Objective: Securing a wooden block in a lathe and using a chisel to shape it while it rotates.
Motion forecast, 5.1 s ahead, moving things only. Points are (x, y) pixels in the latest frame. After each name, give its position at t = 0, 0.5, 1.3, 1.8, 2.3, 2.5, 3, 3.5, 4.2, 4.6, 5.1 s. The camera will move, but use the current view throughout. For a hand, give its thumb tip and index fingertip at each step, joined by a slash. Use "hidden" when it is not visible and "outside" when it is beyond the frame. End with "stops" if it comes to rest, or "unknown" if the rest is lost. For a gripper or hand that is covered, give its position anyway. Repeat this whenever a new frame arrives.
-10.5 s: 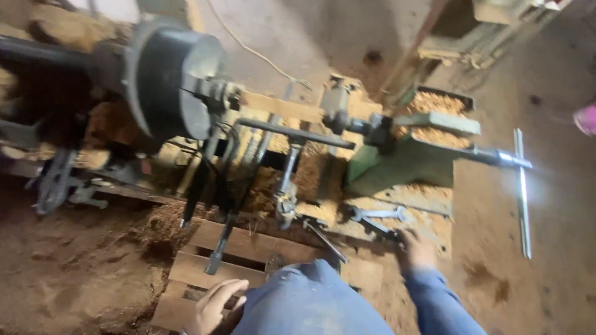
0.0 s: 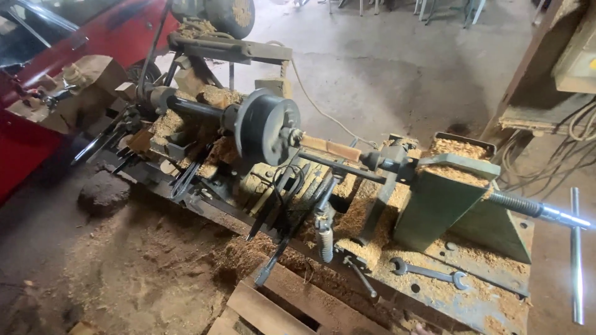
black-handled metal chisel: hidden hidden (282, 232) (306, 203) (311, 191) (313, 190) stops

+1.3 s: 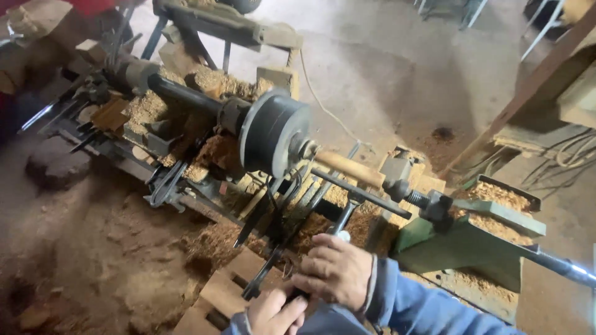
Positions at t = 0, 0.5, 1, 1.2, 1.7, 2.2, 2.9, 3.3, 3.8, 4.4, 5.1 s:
black-handled metal chisel: (305, 284) (330, 244) (338, 230) (340, 229) (341, 228) (340, 227) (340, 226) (342, 227) (343, 226) (335, 223) (324, 218)
left hand: (306, 296)/(307, 307) (313, 262)/(304, 283) (323, 248)/(314, 267) (324, 247)/(318, 265) (326, 248)/(316, 266) (325, 247)/(317, 267) (326, 245)/(317, 269) (328, 247)/(318, 269) (330, 246)/(317, 267) (321, 242)/(311, 268) (311, 236)/(304, 263)
right hand: (303, 282)/(290, 277) (336, 231)/(324, 222) (344, 232)/(335, 211) (347, 231)/(337, 210) (348, 230)/(338, 209) (348, 227)/(336, 210) (346, 227)/(336, 210) (350, 228)/(340, 211) (349, 229)/(340, 211) (338, 225)/(330, 209) (324, 221)/(317, 206)

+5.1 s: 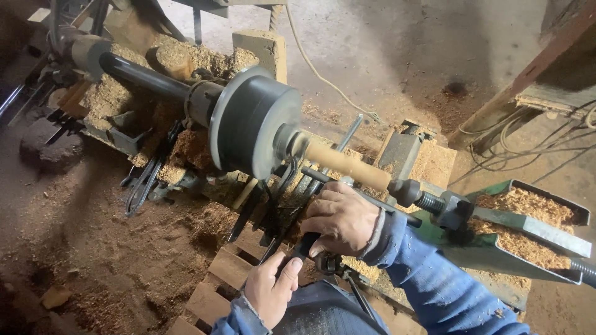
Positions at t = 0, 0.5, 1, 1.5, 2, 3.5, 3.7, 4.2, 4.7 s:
black-handled metal chisel: (310, 238) (299, 233) (293, 231) (287, 230) (284, 230) (290, 232) (294, 232) (302, 236) (309, 238)
left hand: (297, 258)/(291, 286) (288, 254)/(285, 282) (283, 251)/(280, 280) (278, 251)/(271, 245) (278, 250)/(277, 279) (285, 250)/(281, 277) (287, 251)/(283, 276) (294, 253)/(288, 277) (300, 255)/(291, 278)
right hand: (307, 253)/(301, 229) (295, 250)/(289, 226) (288, 245)/(281, 224) (281, 243)/(275, 223) (281, 240)/(273, 223) (284, 242)/(281, 224) (288, 241)/(282, 224) (298, 244)/(292, 225) (308, 249)/(302, 227)

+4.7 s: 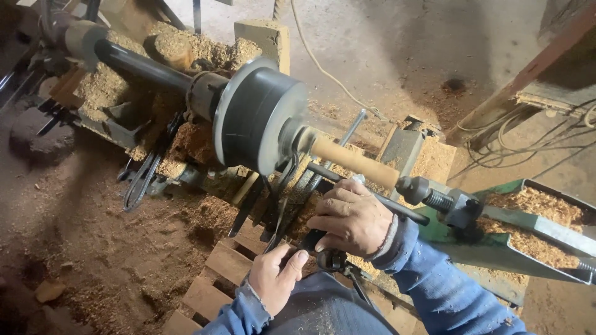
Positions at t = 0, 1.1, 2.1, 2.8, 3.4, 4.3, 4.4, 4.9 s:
black-handled metal chisel: (315, 235) (327, 239) (330, 238) (323, 235) (331, 237) (323, 235) (320, 234) (310, 229)
left hand: (305, 251)/(295, 275) (313, 252)/(298, 274) (316, 251)/(303, 268) (308, 249)/(301, 263) (315, 251)/(302, 271) (309, 249)/(299, 271) (308, 249)/(296, 270) (296, 245)/(284, 248)
right hand: (316, 247)/(309, 225) (333, 247)/(323, 225) (334, 247)/(328, 223) (326, 242)/(318, 222) (338, 246)/(327, 223) (328, 242)/(320, 221) (326, 241)/(316, 221) (311, 238)/(304, 219)

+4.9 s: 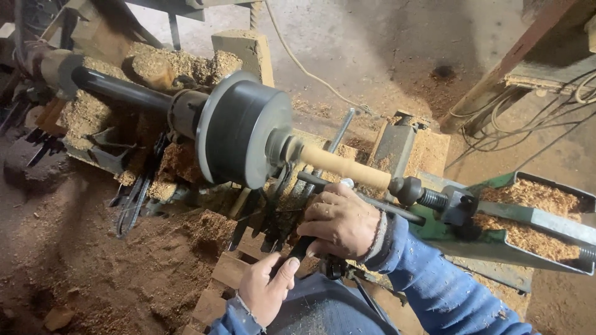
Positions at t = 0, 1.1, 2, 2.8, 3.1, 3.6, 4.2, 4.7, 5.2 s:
black-handled metal chisel: (306, 241) (285, 240) (282, 244) (284, 242) (284, 242) (284, 242) (283, 242) (289, 241) (298, 243)
left hand: (295, 258)/(284, 260) (282, 257)/(280, 285) (282, 260)/(285, 288) (284, 258)/(283, 284) (284, 258)/(281, 282) (282, 258)/(284, 282) (283, 257)/(281, 283) (284, 257)/(281, 268) (291, 258)/(289, 270)
right hand: (307, 253)/(299, 232) (284, 249)/(276, 231) (276, 250)/(267, 239) (278, 250)/(270, 237) (282, 247)/(273, 235) (278, 249)/(270, 236) (278, 250)/(271, 237) (286, 248)/(277, 232) (295, 249)/(286, 233)

